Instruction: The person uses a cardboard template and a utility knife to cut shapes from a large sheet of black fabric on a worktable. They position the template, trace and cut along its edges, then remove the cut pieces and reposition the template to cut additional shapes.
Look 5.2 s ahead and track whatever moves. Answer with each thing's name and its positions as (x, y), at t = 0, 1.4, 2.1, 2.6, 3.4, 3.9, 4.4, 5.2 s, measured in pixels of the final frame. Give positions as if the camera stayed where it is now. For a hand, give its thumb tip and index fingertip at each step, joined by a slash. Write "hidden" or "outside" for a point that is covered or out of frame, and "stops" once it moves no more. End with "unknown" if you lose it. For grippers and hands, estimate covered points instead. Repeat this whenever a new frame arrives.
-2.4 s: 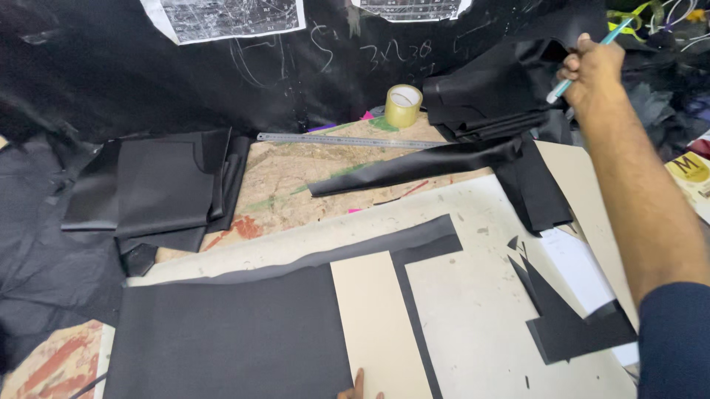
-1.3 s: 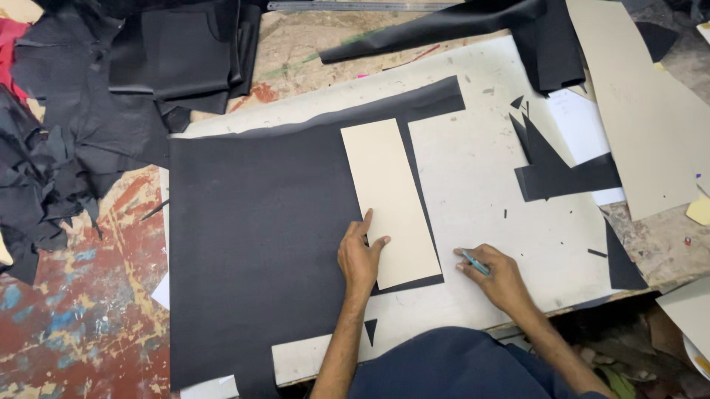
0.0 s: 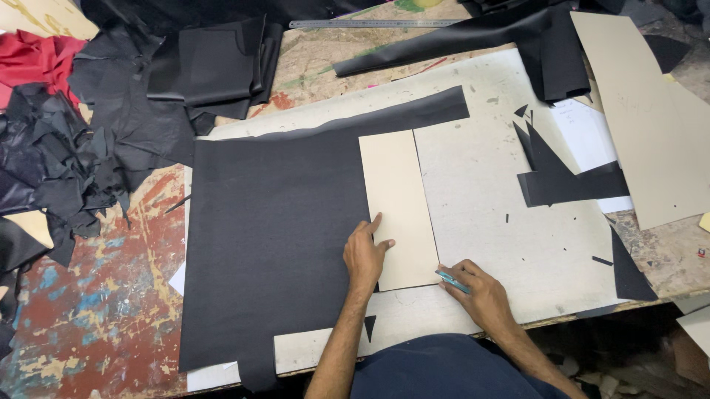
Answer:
teal utility knife: (455, 283) (394, 128) (402, 129) (505, 145) (378, 163) (380, 192) (455, 282) (515, 233)
left hand: (393, 244)/(376, 216) (394, 218)/(414, 154) (394, 222)/(410, 165) (397, 216)/(409, 151) (396, 169)/(385, 154) (382, 182)/(403, 145) (420, 198)/(412, 127) (397, 138)/(390, 114)
right hand: (445, 288)/(444, 272) (387, 131)/(381, 123) (376, 140)/(363, 129) (492, 143)/(483, 131) (387, 149)/(393, 134) (375, 180)/(376, 171) (453, 296)/(452, 275) (418, 287)/(417, 243)

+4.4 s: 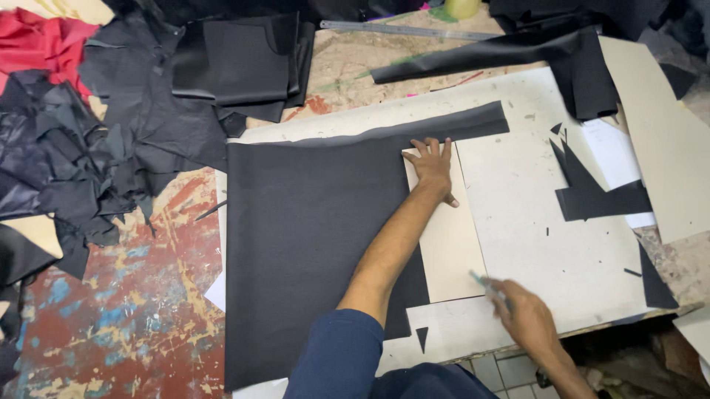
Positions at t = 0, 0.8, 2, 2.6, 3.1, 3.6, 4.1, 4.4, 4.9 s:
teal utility knife: (490, 289) (554, 244) stops
rectangular cardboard template: (447, 225) (437, 213) (316, 120) (319, 120) (344, 125) (362, 130) (334, 121) (419, 142) (650, 374)
rectangular black fabric panel: hidden hidden (424, 212) (483, 42) outside (244, 53) stops
left hand: (453, 207)/(447, 138) (443, 150)/(436, 125) (329, 176)/(316, 170) (332, 174)/(324, 176) (341, 180)/(337, 177) (350, 183)/(347, 181) (339, 173)/(329, 167) (437, 235)/(430, 221) outside
right hand: (492, 303)/(489, 282) (459, 295)/(456, 252) (456, 275)/(454, 276) outside outside (260, 74)/(273, 81) (437, 296)/(429, 294) (531, 326)/(522, 307) outside

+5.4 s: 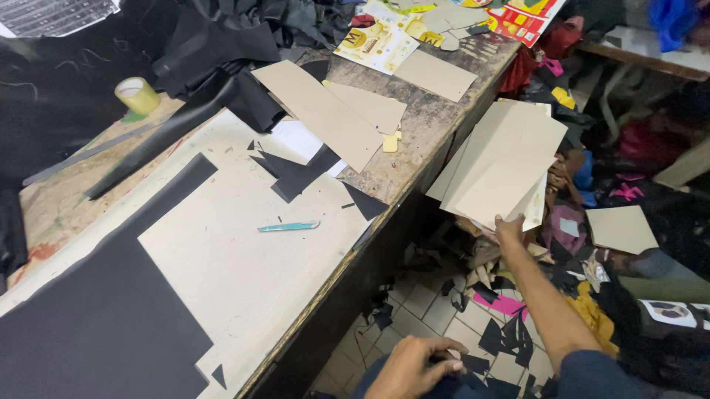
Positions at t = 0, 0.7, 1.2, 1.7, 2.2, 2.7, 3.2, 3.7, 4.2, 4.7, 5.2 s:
long curved cardboard template: (319, 114) (319, 114) (319, 114) (320, 120) (342, 62) (303, 94) (262, 71) (276, 72) (327, 80) (314, 89) (314, 89)
cardboard templates with yellow printed edge: (372, 111) (372, 111) (372, 111) (372, 111) (372, 111) (372, 111) (357, 122) (364, 135) (397, 14) (334, 111) (340, 111)
left hand: (459, 368)/(463, 354) (385, 339)/(390, 329) (370, 281)/(375, 273) (352, 157)/(323, 156) (396, 158)/(392, 145) (345, 137)/(317, 142) (300, 104)/(297, 103) (316, 103)/(312, 102) (360, 126)/(352, 122) (361, 160)/(338, 157) (318, 189)/(304, 173)
right hand: (493, 207)/(507, 205) (459, 331)/(461, 333) (405, 200)/(406, 186) (362, 149)/(366, 125) (391, 75)/(389, 66) (352, 86)/(344, 83) (379, 148)/(376, 105) (376, 130)/(382, 114) (419, 28)/(419, 21) (361, 105)/(358, 91) (357, 141)/(349, 136)

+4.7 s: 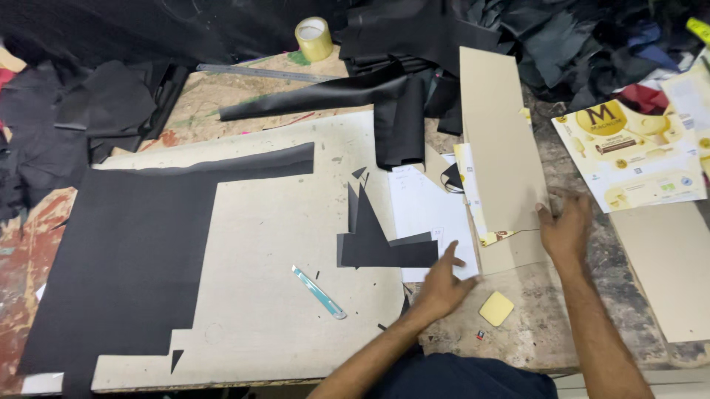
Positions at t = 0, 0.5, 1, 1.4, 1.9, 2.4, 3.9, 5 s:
L-shaped black fabric scrap: (374, 244) (377, 247) (374, 247) (375, 248) (369, 246) (370, 245) (277, 280) (284, 284)
left hand: (468, 280)/(450, 248) (398, 264)/(399, 236) (359, 261)/(339, 252) (356, 253)/(346, 252) (349, 251)/(343, 252) (354, 252)/(339, 247) (249, 268)/(247, 257) (265, 266)/(268, 255)
right hand: (538, 209)/(549, 193) (486, 253)/(483, 239) (424, 264)/(422, 243) (421, 258)/(427, 248) (419, 242)/(416, 228) (417, 244)/(421, 230) (306, 327)/(314, 310) (319, 298)/(326, 284)

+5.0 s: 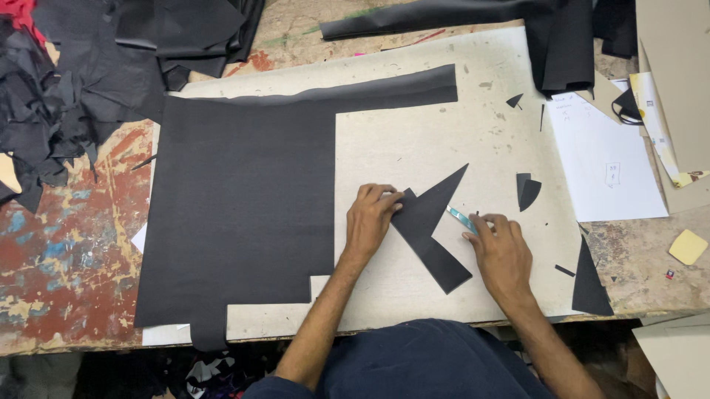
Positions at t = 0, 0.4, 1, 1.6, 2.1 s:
teal utility knife: (470, 226) (473, 222) (418, 210) (420, 215) (462, 217)
left hand: (398, 206)/(402, 194) (397, 211)/(416, 191) (397, 211)/(413, 190) (400, 207)/(412, 192) (401, 199)/(399, 188)
right hand: (468, 240)/(475, 225) (469, 230)/(476, 225) (413, 211)/(425, 214) (428, 221)/(431, 223) (467, 220)/(470, 219)

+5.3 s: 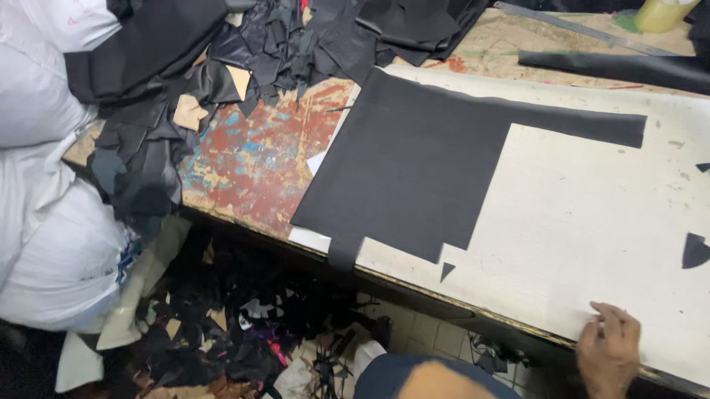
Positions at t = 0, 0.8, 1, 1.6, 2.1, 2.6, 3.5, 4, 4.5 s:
large black fabric sheet: (405, 166) (405, 166) (404, 164) (405, 161) (499, 95) (550, 152) (516, 191) stops
left hand: outside/(546, 379) (351, 264)/(333, 256) (349, 258)/(337, 254) (336, 229)/(329, 231) (382, 29)/outside (444, 103)/(446, 78) (591, 221)/(587, 174) (593, 224)/(587, 179) (590, 224)/(584, 180)
right hand: (593, 320)/(596, 309) (515, 145)/(521, 130) (501, 123)/(519, 98) (490, 117)/(499, 99) (692, 19)/(695, 20) (697, 270)/(708, 275) (644, 344)/(676, 314) outside outside

